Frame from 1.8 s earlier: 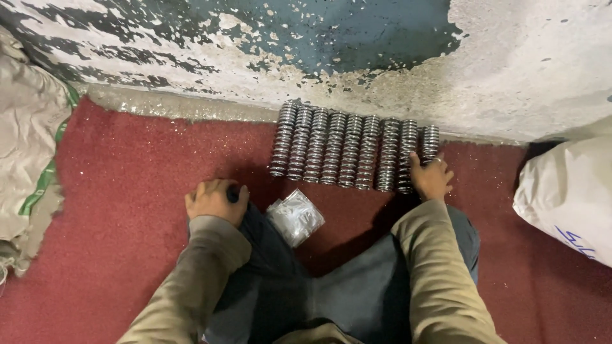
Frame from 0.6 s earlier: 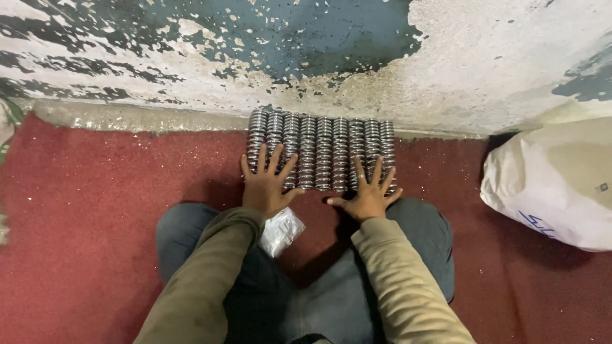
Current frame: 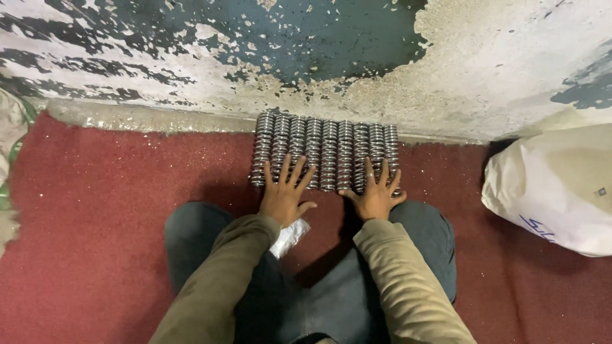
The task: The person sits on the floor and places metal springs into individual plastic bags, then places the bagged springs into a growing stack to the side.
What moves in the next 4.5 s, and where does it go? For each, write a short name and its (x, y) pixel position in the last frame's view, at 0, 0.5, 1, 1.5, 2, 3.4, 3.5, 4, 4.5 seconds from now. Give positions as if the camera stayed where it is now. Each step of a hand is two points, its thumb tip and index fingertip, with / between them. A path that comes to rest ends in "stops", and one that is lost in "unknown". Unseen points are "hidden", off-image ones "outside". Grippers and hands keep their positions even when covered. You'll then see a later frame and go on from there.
chrome coil spring: (391, 153) (390, 154) (389, 156) (390, 156) (390, 155) (388, 154) (390, 156) (394, 156) (340, 216)
left hand: (315, 203)/(314, 168) (289, 184)/(262, 153) (265, 181)/(259, 166) (271, 182)/(261, 170) (258, 175)/(250, 172) (258, 175)/(266, 179) (256, 175)/(265, 178) (273, 199)/(264, 194) (261, 196)/(252, 187)
right hand: (341, 193)/(368, 157) (369, 198)/(402, 160) (378, 191)/(397, 170) (376, 191)/(398, 168) (377, 189)/(398, 169) (388, 194)/(398, 168) (386, 195)/(398, 168) (393, 182)/(405, 159) (341, 210)/(352, 193)

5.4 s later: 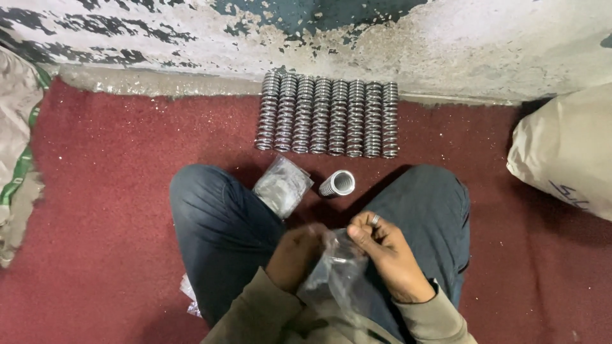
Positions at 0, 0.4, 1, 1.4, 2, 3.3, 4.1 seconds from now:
chrome coil spring: (338, 183) (338, 183) (323, 183) (295, 213) (312, 239) (128, 241) (60, 321)
chrome coil spring: (390, 120) (390, 120) (390, 120) (390, 120) (390, 120) (390, 120) (363, 153)
clear plastic bag: (335, 270) (346, 223) (314, 172) (294, 211) (314, 249) (122, 240) (52, 323)
left hand: (321, 228)/(329, 247) (318, 175)/(318, 179) (334, 197)/(320, 194) (317, 228)/(302, 200) (347, 231)/(332, 211) (165, 256)/(104, 243) (270, 175)/(256, 160)
right hand: (352, 225)/(352, 233) (342, 177)/(343, 177) (331, 218)/(335, 193) (315, 205)/(313, 202) (323, 210)/(329, 210) (341, 207)/(326, 177) (394, 143)/(378, 132)

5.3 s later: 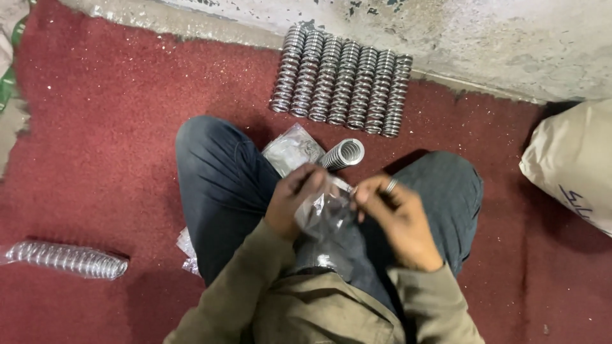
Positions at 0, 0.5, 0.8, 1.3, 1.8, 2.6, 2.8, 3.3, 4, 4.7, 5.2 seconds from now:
chrome coil spring: (341, 155) (341, 155) (343, 176) (325, 209) (333, 219) (70, 253) (60, 255) stops
chrome coil spring: (397, 96) (397, 96) (397, 96) (397, 96) (397, 96) (397, 96) (391, 104) (351, 161) (352, 151) (352, 151) (344, 159)
clear plastic bag: (327, 222) (326, 129) (346, 166) (321, 203) (333, 219) (66, 253) (56, 254) stops
clear plastic bag: hidden hidden hidden hidden hidden hidden hidden (296, 153) (338, 251) (348, 162) (338, 147)
left hand: (326, 173)/(331, 179) (315, 157)/(316, 154) (335, 181)/(323, 152) (340, 223)/(320, 186) (374, 249)/(349, 203) (70, 273)/(31, 298) (93, 228)/(63, 227) (281, 141)/(275, 132) (324, 206)/(332, 198) (327, 146)/(330, 145) (344, 171)/(333, 159)
right hand: (361, 188)/(358, 192) (340, 156)/(346, 151) (340, 180)/(342, 163) (332, 205)/(337, 210) (361, 220)/(338, 193) (387, 117)/(409, 105) (385, 123)/(392, 117) (327, 167)/(338, 146) (345, 201)/(351, 197) (356, 143)/(357, 142) (347, 177)/(348, 162)

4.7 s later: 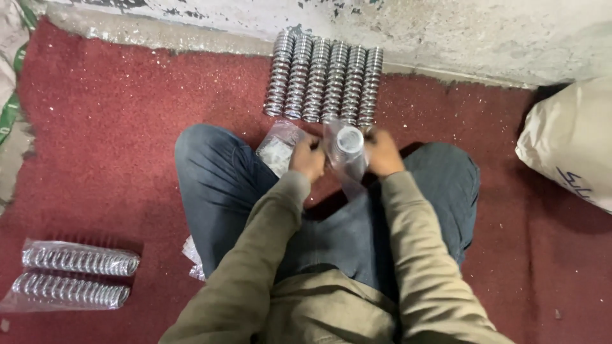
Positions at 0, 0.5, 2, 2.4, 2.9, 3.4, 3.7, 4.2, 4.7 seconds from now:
chrome coil spring: (349, 145) (341, 154) (80, 235) (85, 242) stops
chrome coil spring: (370, 87) (370, 87) (370, 87) (385, 90) (339, 143) (343, 169) (344, 163) (341, 154) (341, 154)
clear plastic bag: (346, 158) (335, 143) (76, 231) (84, 238) stops
clear plastic bag: hidden hidden hidden hidden (285, 149) (327, 236) (341, 216) (336, 216) (329, 180)
left hand: (325, 144)/(328, 143) (343, 167)/(332, 156) (159, 244)/(120, 229) (202, 169)/(193, 164) (275, 124)/(268, 123) (343, 204)/(343, 184) (341, 185)/(335, 162) (316, 156)/(332, 172) (314, 149)/(310, 148)
right hand: (353, 138)/(354, 138) (347, 173)/(347, 157) (364, 135)/(380, 96) (399, 89)/(398, 86) (354, 132)/(359, 127) (367, 181)/(364, 182) (360, 170)/(368, 167) (360, 166)/(364, 169) (342, 147)/(354, 139)

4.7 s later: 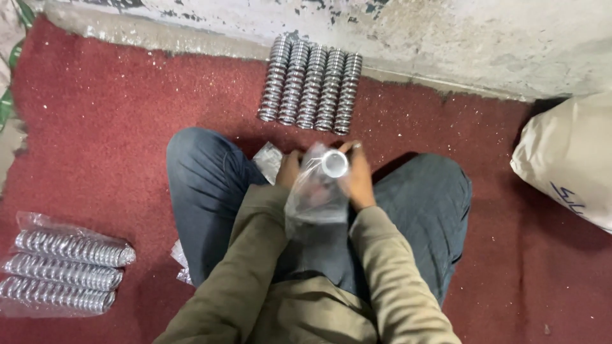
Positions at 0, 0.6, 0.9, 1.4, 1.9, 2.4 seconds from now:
chrome coil spring: (333, 165) (316, 151) (307, 201) (321, 211) (79, 211) (70, 228)
clear plastic bag: (318, 189) (315, 142) (301, 199) (318, 212) (75, 209) (66, 226)
left hand: (307, 156)/(303, 154) (327, 181)/(302, 157) (313, 207)/(309, 184) (345, 208)/(335, 197) (151, 221)/(124, 206) (208, 159)/(202, 160)
right hand: (334, 156)/(346, 148) (315, 205)/(326, 164) (319, 201)/(313, 201) (321, 213)/(317, 178) (333, 187)/(341, 163) (358, 119)/(352, 104)

